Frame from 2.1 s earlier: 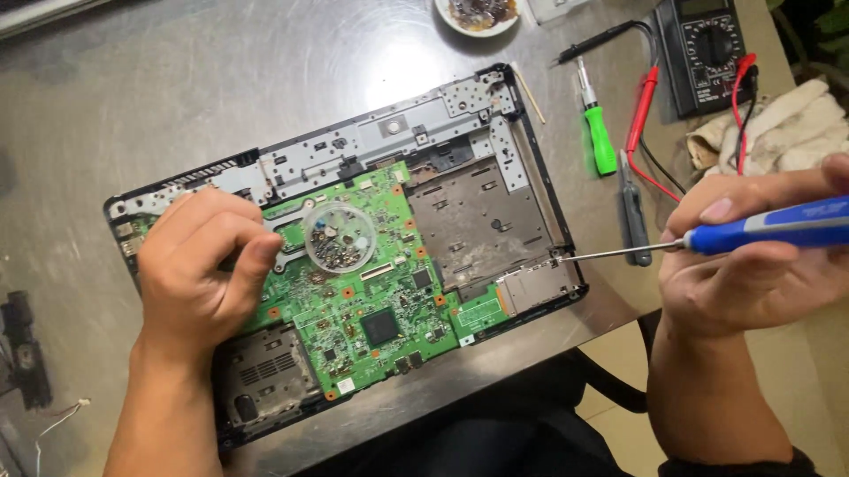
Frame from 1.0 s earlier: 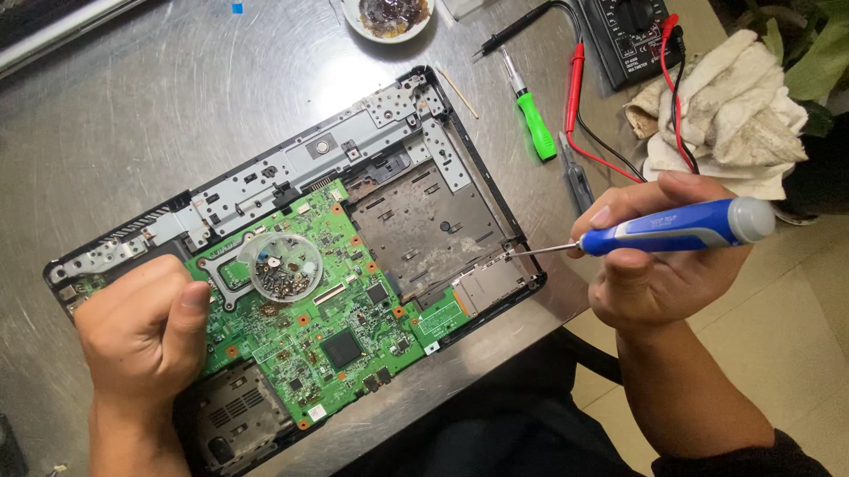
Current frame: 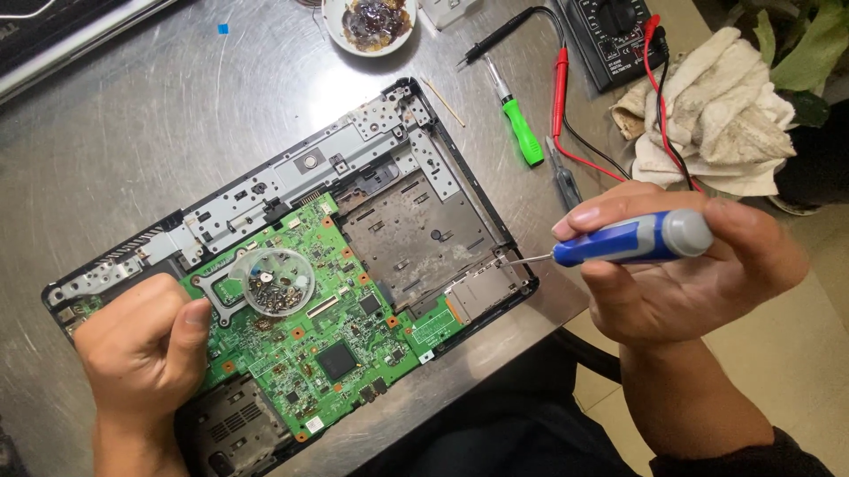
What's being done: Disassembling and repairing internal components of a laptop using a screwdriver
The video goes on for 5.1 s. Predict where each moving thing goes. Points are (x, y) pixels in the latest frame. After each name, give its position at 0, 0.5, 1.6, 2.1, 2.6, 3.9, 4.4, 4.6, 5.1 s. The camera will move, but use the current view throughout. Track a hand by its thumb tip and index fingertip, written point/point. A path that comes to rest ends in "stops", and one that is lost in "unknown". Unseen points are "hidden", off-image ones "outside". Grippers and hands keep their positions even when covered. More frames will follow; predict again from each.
blue and grey screwdriver: (610, 244) (616, 239) (692, 223) (673, 234) (656, 241) (591, 251) (597, 256) (602, 263) (594, 252)
left hand: (198, 301)/(174, 351) (200, 300)/(173, 351) (405, 399)/(353, 387) (498, 294)/(486, 260) (494, 287)/(480, 262) (499, 295)/(481, 261) (498, 290)/(484, 281) (499, 288)/(484, 287) (499, 288)/(484, 288)
right hand: (588, 263)/(715, 221) (597, 260)/(728, 216) (721, 232)/(813, 194) (698, 251)/(793, 216) (793, 212)/(642, 214) (631, 295)/(665, 245) (661, 307)/(665, 258) (607, 308)/(672, 255) (613, 306)/(689, 250)

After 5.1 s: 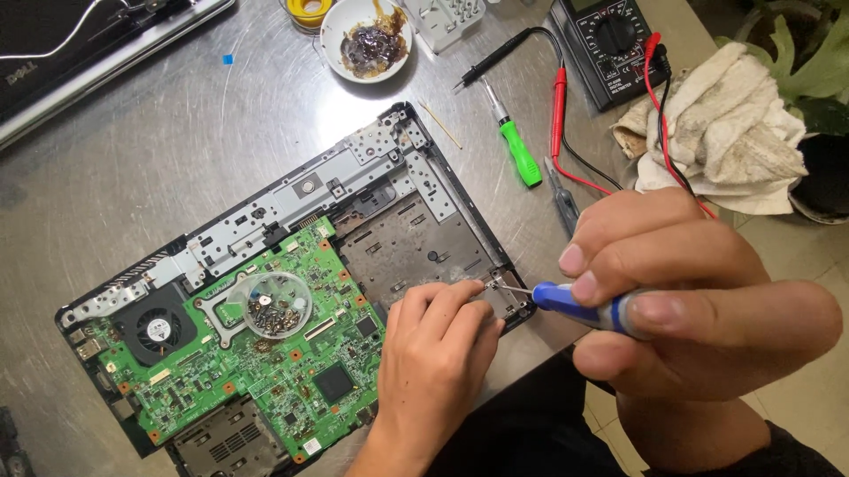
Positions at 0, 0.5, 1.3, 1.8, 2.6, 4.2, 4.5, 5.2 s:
blue and grey screwdriver: (573, 301) (569, 292) (563, 296) (559, 298) (550, 304) (569, 203) (664, 243) (643, 279)
left hand: (496, 315)/(481, 315) (498, 315)/(481, 316) (498, 316)/(483, 313) (499, 316)/(484, 313) (493, 321)/(484, 308) (141, 373)/(118, 369) (157, 396)/(129, 388) (497, 333)/(482, 302)
right hand: (592, 358)/(668, 304) (569, 328)/(650, 293) (546, 324)/(619, 305) (542, 329)/(619, 307) (558, 334)/(613, 296) (618, 182)/(595, 185) (693, 260)/(694, 186) (608, 308)/(615, 252)

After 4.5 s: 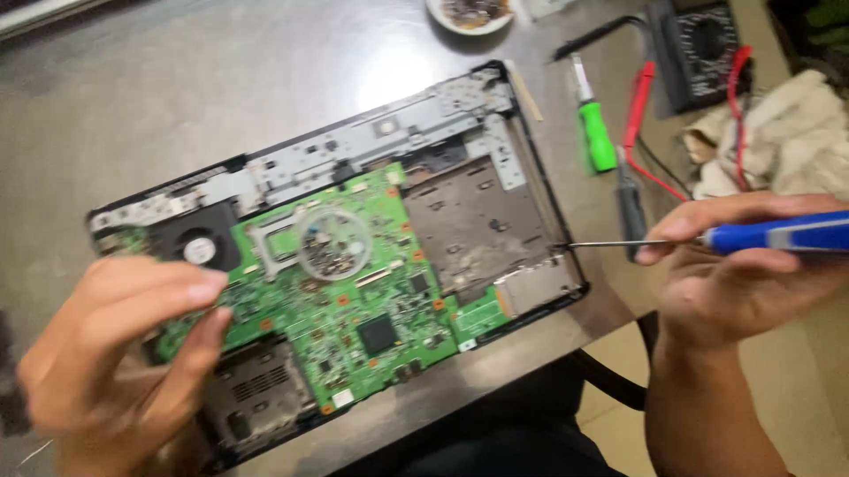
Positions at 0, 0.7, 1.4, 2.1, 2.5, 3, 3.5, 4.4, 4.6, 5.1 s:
blue and grey screwdriver: (743, 238) (749, 260) (684, 231) (730, 240) (787, 264) (727, 248) (755, 251) (725, 247) stops
left hand: (230, 305)/(208, 288) (565, 302)/(556, 269) (564, 296)/(553, 266) (563, 292)/(551, 269) (560, 292)/(550, 267) (560, 291)/(550, 266) (560, 289)/(548, 262) (562, 290)/(548, 263) (561, 288)/(549, 264) (559, 296)/(544, 268)
right hand: (787, 253)/(776, 190) (715, 282)/(716, 233) (615, 269)/(764, 172) (805, 279)/(747, 235) outside/(799, 261) (820, 260)/(759, 247) (744, 287)/(834, 228) (728, 278)/(776, 243) (722, 265)/(783, 237) (687, 257)/(817, 226)

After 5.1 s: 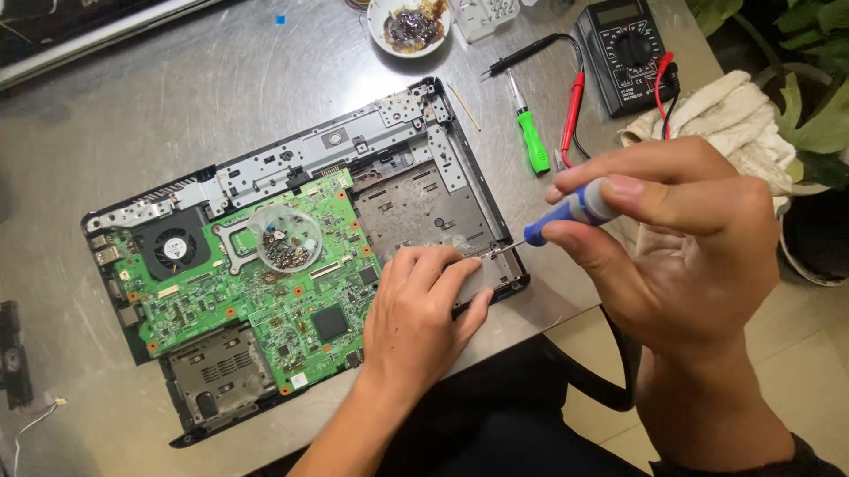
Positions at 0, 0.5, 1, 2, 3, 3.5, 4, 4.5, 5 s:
blue and grey screwdriver: (560, 219) (579, 232) (599, 355) (379, 215) (364, 234) (339, 208) (340, 238) (348, 246) (339, 251)
left hand: (488, 288)/(470, 262) (482, 300)/(470, 275) (400, 384)/(407, 370) (261, 280)/(269, 261) (254, 276)/(262, 261) (269, 289)/(263, 256) (240, 267)/(235, 251) (247, 277)/(245, 265) (250, 278)/(255, 253)
right hand: (543, 234)/(622, 198) (542, 229)/(561, 205) (596, 390)/(588, 302) (377, 242)/(373, 226) (360, 262)/(365, 227) (330, 228)/(365, 192) (346, 266)/(346, 226) (349, 277)/(353, 235) (344, 279)/(351, 236)

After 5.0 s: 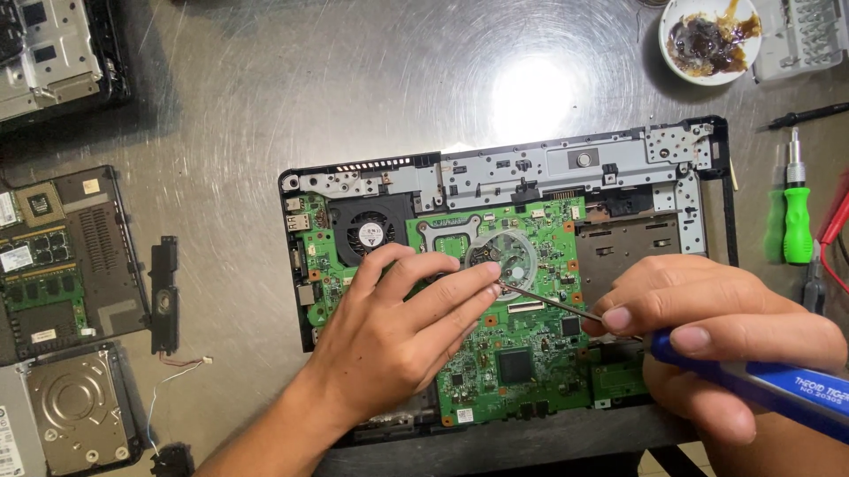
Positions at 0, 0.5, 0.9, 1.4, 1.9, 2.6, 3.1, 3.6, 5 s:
blue and grey screwdriver: (690, 358) (710, 314) (707, 290) (695, 290) (671, 264) (668, 272) (682, 281) (684, 288) (693, 308)
left hand: (481, 311)/(495, 283) (479, 311)/(497, 278) (481, 313)/(491, 289) (471, 300)/(466, 286) (474, 308)/(469, 295) (480, 317)/(471, 301) (477, 312)/(455, 305) (471, 305)/(462, 297) (467, 313)/(468, 304)
right hand: (725, 414)/(703, 340) (773, 384)/(686, 295) (754, 332)/(733, 268) (791, 332)/(710, 270) (721, 288)/(666, 239) (714, 300)/(660, 246) (768, 309)/(698, 249) (765, 324)/(703, 258) (779, 358)/(720, 279)

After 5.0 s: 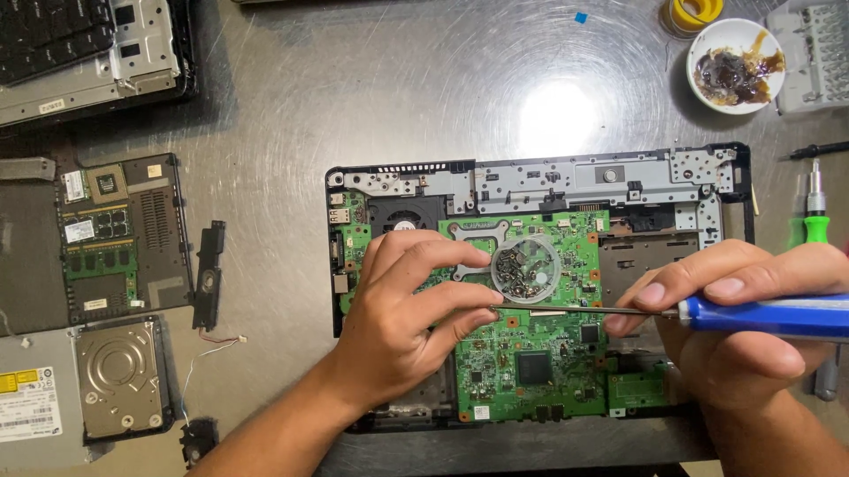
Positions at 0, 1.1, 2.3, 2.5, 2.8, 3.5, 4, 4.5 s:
blue and grey screwdriver: (710, 314) (694, 314) (694, 321) (696, 323) (793, 332) outside outside outside
left hand: (493, 309)/(495, 300) (499, 314)/(498, 300) (505, 328)/(483, 312) (509, 336)/(482, 315) (522, 371)/(491, 315) (492, 308)/(488, 304) (487, 304)/(482, 300) (485, 301)/(481, 297)
right hand: (790, 358)/(737, 290) (748, 350)/(706, 291) (751, 365)/(702, 301) (746, 370)/(696, 303) outside/(819, 300) outside outside outside

